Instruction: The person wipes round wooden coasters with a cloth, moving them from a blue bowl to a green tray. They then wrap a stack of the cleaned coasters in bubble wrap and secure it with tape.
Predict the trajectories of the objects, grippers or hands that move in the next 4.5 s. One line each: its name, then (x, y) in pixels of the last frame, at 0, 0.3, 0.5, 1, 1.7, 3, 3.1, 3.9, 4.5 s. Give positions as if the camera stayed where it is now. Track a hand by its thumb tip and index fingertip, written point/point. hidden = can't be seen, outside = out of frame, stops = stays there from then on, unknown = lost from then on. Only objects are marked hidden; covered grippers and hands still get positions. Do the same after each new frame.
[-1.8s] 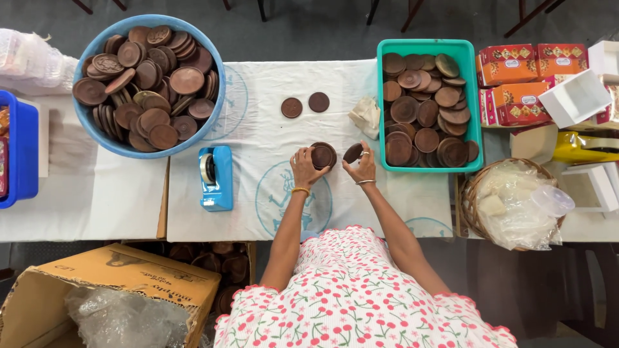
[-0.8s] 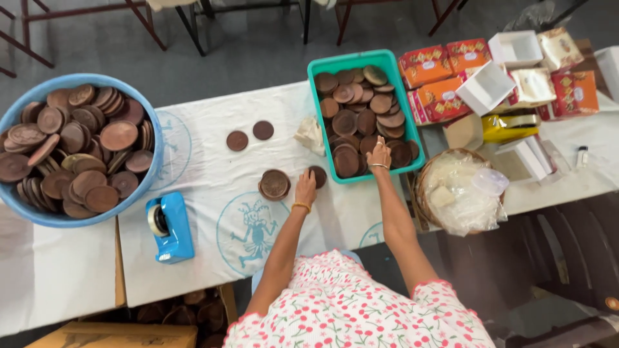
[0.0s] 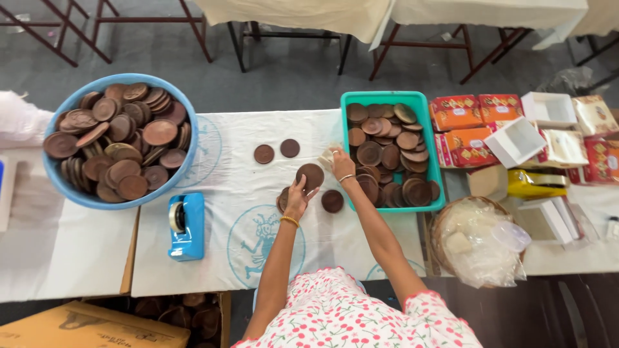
large brown wooden coaster: (309, 177) (293, 181) (294, 176) (306, 179) (295, 189) (288, 187) (289, 183) (287, 189) (296, 187)
cream wiping cloth: (331, 159) (334, 164) (314, 165) (313, 166) (300, 170) (293, 169) (295, 170) (291, 179) (300, 181)
left hand: (302, 175)/(308, 170) (281, 179)/(290, 176) (284, 174)/(292, 172) (303, 174)/(311, 173) (277, 174)/(298, 174) (273, 175)/(298, 178) (271, 173)/(300, 178) (273, 174)/(295, 179) (291, 178)/(295, 176)
right hand: (329, 160)/(330, 148) (326, 166)/(328, 162) (311, 170)/(312, 164) (309, 168)/(315, 152) (289, 180)/(302, 159) (285, 167)/(289, 164) (291, 161)/(292, 163) (283, 181)/(292, 169) (312, 170)/(298, 170)

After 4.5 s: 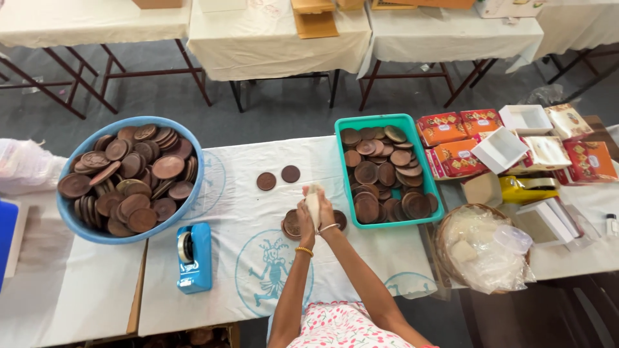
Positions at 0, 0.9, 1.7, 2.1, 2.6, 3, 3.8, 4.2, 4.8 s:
large brown wooden coaster: (309, 209) (302, 217) (301, 206) (304, 201) (300, 197) (301, 205) (300, 194) (308, 194) (305, 205)
cream wiping cloth: (312, 202) (303, 192) (305, 185) (308, 182) (306, 181) (300, 187) (304, 191) (316, 180) (307, 194)
left hand: (303, 200)/(307, 198) (288, 207)/(301, 197) (288, 196)/(305, 188) (296, 193)/(308, 186) (292, 190)/(305, 183) (286, 188)/(307, 180) (279, 190)/(304, 178) (289, 188)/(317, 181) (288, 192)/(317, 184)
right hand: (323, 190)/(309, 192) (298, 198)/(302, 188) (302, 191)/(302, 185) (306, 187)/(306, 182) (303, 186)/(308, 173) (297, 196)/(298, 176) (300, 204)/(304, 183) (313, 186)/(320, 170) (299, 203)/(299, 190)

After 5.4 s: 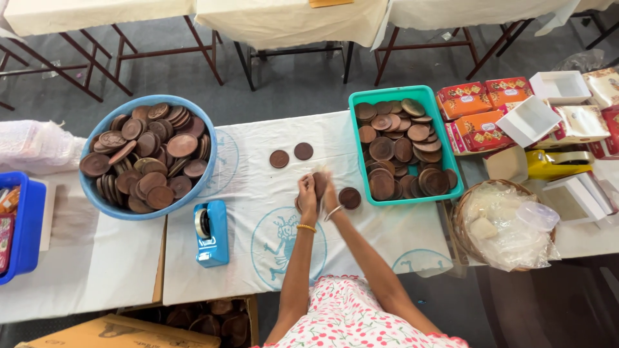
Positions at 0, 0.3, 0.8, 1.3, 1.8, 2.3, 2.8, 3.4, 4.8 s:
large brown wooden coaster: (318, 185) (310, 188) (302, 187) (301, 185) (303, 187) (307, 184) (312, 182) (308, 184) (315, 195)
cream wiping cloth: (325, 178) (319, 170) (305, 173) (306, 169) (294, 170) (310, 161) (321, 153) (326, 167) (326, 167)
left hand: (306, 176)/(306, 176) (299, 176)/(311, 171) (297, 175)/(309, 169) (291, 174)/(305, 167) (294, 173)/(305, 163) (298, 170)/(314, 165) (299, 169)/(320, 165) (286, 173)/(311, 170) (310, 204)/(302, 191)
right hand: (327, 173)/(315, 171) (317, 172)/(320, 165) (307, 175)/(309, 164) (303, 171)/(306, 160) (298, 179)/(303, 162) (305, 167)/(312, 154) (320, 149)/(321, 143) (309, 200)/(300, 169) (318, 206)/(321, 185)

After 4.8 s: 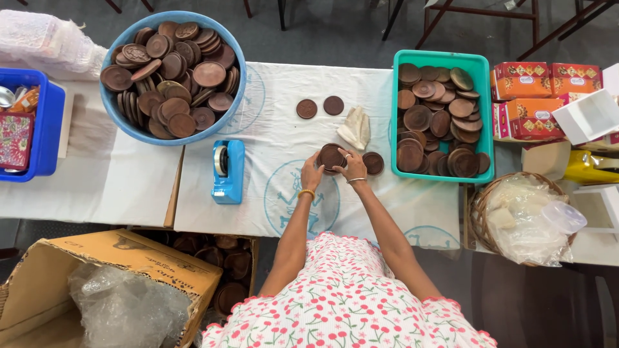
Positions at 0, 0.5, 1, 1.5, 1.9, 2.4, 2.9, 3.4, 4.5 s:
large brown wooden coaster: (332, 157) (332, 157) (329, 159) (331, 159) (332, 161) (329, 159) (330, 159) (325, 159) (316, 166)
stack of wooden coasters: (331, 161) (331, 161) (331, 161) (331, 161) (331, 161) (331, 161) (329, 163) (325, 162) (316, 168)
left hand: (324, 165)/(318, 150) (325, 168)/(321, 151) (333, 169)/(320, 148) (335, 172)/(319, 149) (326, 162)/(317, 154) (321, 156)/(317, 149) (321, 162)/(318, 156) (318, 162)/(308, 157) (146, 252)/(126, 246)
right hand: (333, 169)/(339, 147) (339, 167)/(348, 146) (357, 171)/(371, 155) (352, 166)/(367, 151) (350, 166)/(360, 152) (341, 161)/(346, 152) (333, 171)/(337, 156) (319, 175)/(332, 145) (314, 175)/(325, 152)

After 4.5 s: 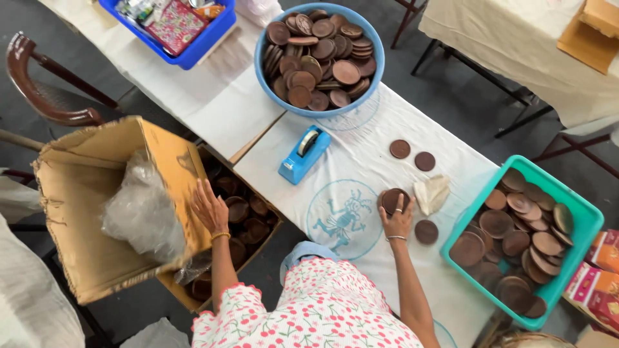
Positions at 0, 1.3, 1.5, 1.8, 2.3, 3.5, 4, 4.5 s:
clear bubble wrap sheet: (140, 208) (146, 233) (214, 187) (343, 155) (420, 194) (406, 182) (405, 188) (382, 215)
left hand: (216, 194)/(207, 180) (124, 204)/(130, 202) (299, 173)/(308, 163) (422, 154)/(418, 144) (418, 160)/(418, 163) (393, 141)/(382, 148) (387, 153)/(383, 154) (394, 181)/(393, 177)
right hand: (380, 207)/(403, 193) (394, 176)/(426, 163) (344, 200)/(382, 152) (402, 173)/(403, 169) (468, 174)/(475, 175) (445, 181)/(434, 190) (429, 191)/(428, 192) (415, 195)/(416, 209)

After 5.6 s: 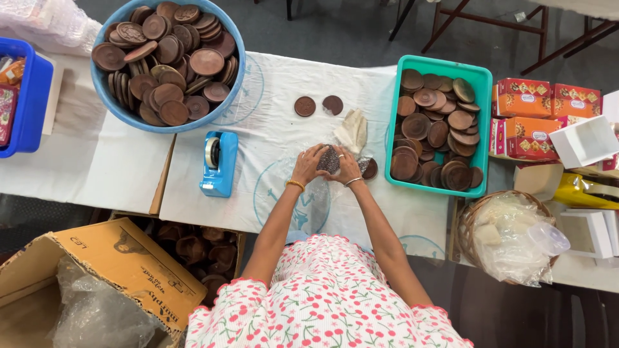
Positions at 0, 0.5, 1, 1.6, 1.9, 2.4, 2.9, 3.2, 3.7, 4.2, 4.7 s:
stack of wooden coasters: (328, 160) (330, 161) (331, 160) (336, 160) (341, 159) (344, 160) (339, 161) (337, 159) (330, 168) stops
clear bubble wrap sheet: (328, 166) (333, 166) (330, 166) (335, 168) (340, 166) (341, 166) (335, 169) (336, 164) (327, 177) (322, 182) (325, 182)
left hand: (327, 173)/(326, 145) (322, 185)/(333, 143) (326, 181)/(326, 137) (332, 187)/(325, 130) (335, 185)/(326, 128) (337, 191)/(336, 140) (337, 184)/(328, 145) (340, 161)/(337, 158) (317, 167)/(341, 179) (312, 168)/(308, 169) (318, 163)/(315, 160)
right hand: (324, 178)/(333, 142) (324, 183)/(336, 143) (327, 181)/(342, 148) (335, 188)/(350, 152) (340, 187)/(345, 155) (344, 187)/(346, 158) (340, 181)/(346, 154) (343, 158)/(339, 162) (316, 164)/(351, 159) (317, 168)/(344, 155) (347, 154)/(342, 161)

